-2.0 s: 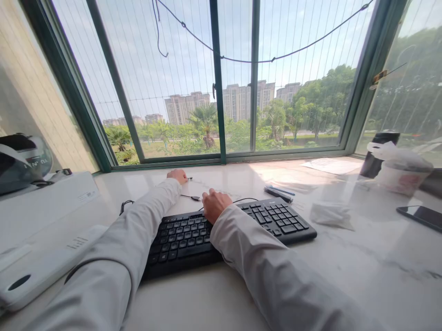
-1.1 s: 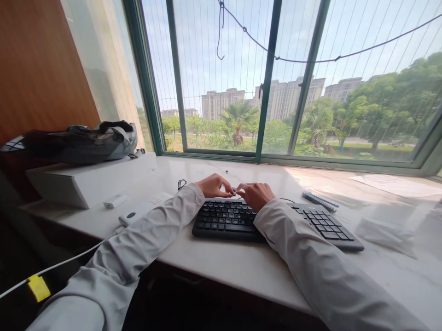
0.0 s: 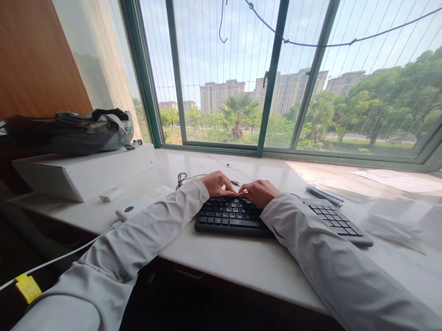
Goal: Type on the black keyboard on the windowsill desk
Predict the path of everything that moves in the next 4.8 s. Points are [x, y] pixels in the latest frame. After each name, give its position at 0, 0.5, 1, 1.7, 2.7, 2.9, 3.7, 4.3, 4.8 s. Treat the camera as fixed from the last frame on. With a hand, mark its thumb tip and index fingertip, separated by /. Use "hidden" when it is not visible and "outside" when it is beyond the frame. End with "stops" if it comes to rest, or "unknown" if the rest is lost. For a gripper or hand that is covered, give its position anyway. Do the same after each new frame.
left hand: [235, 196]/[238, 195] [235, 195]/[236, 196] [234, 195]/[236, 194] [233, 196]/[236, 196] [235, 195]/[235, 198] [235, 197]/[226, 199] [236, 195]/[228, 198] [226, 179]/[220, 184] [222, 174]/[217, 178]
right hand: [240, 194]/[240, 194] [239, 195]/[240, 194] [239, 196]/[241, 194] [239, 196]/[240, 194] [241, 197]/[244, 200] [241, 198]/[242, 199] [241, 197]/[245, 200] [241, 195]/[244, 198] [245, 186]/[247, 190]

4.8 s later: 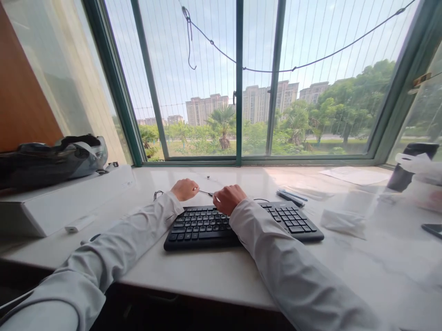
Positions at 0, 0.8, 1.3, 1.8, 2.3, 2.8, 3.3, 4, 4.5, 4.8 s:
small black keycap: [208, 177] hidden hidden [211, 189] [213, 193] [214, 200] [214, 206] hidden hidden hidden
left hand: [198, 187]/[194, 192] [212, 174]/[212, 172] [207, 167]/[210, 166] [212, 192]/[215, 188] [214, 198]/[215, 191] [215, 203]/[215, 199] [211, 208]/[217, 208] unknown
right hand: [215, 198]/[219, 201] [216, 201]/[217, 199] [218, 198]/[220, 197] [222, 191]/[227, 193] [214, 197]/[218, 192] [216, 200]/[218, 198] [218, 207]/[218, 204] [217, 210]/[221, 212] [224, 195]/[228, 197] [225, 197]/[228, 199]

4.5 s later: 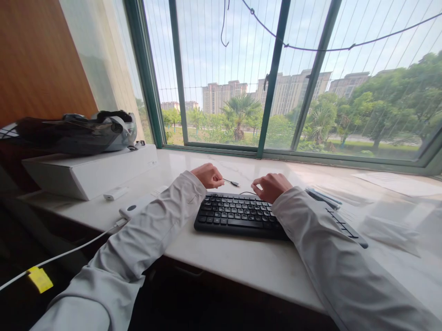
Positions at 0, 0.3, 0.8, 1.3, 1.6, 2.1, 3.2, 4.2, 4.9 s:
right hand: [253, 186]/[254, 188] [253, 188]/[254, 190] [251, 188]/[252, 190] [247, 189]/[250, 192] [247, 189]/[249, 191] [246, 197]/[237, 194] [264, 191]/[257, 196] [278, 194]/[274, 198] [289, 192]/[287, 194]

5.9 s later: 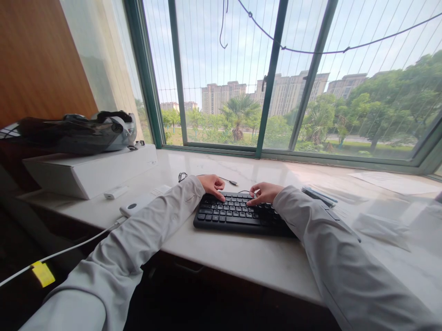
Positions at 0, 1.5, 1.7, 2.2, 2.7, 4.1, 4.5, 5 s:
right hand: [246, 206]/[253, 199] [258, 205]/[265, 196] [260, 206]/[267, 196] [267, 209]/[274, 198] [266, 210]/[271, 199] [271, 211]/[276, 199] stops

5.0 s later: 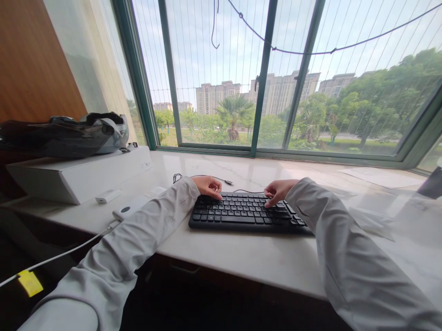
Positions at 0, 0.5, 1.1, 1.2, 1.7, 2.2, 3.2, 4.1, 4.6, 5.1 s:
left hand: [220, 199]/[216, 194] [220, 204]/[216, 192] [220, 204]/[214, 193] [220, 204]/[214, 193] [221, 203]/[216, 194] [222, 200]/[215, 194] [217, 189]/[207, 189] [219, 188]/[207, 191] [220, 187]/[212, 192] [222, 193]/[212, 195]
right hand: [265, 207]/[272, 195] [245, 207]/[257, 198] [246, 199]/[257, 194] [247, 194]/[257, 192] [249, 188]/[252, 191] [251, 186]/[256, 190] [294, 188]/[298, 189] [285, 193]/[285, 193] stops

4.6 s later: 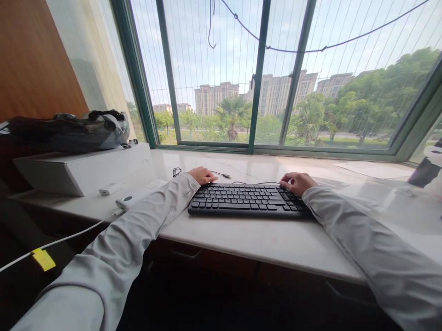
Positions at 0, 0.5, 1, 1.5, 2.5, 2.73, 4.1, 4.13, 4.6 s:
left hand: [218, 180]/[211, 185] [220, 184]/[211, 187] [220, 185]/[213, 188] [222, 182]/[211, 187] [221, 184]/[215, 186] [218, 182]/[210, 185] [214, 176]/[201, 184] [214, 176]/[200, 185] [209, 189]/[195, 192]
right hand: [281, 184]/[282, 184] [281, 184]/[282, 185] [280, 184]/[282, 185] [280, 184]/[281, 185] [280, 185]/[281, 186] [280, 184]/[281, 185] [286, 177]/[292, 181] [287, 177]/[293, 181] [292, 181]/[303, 185]

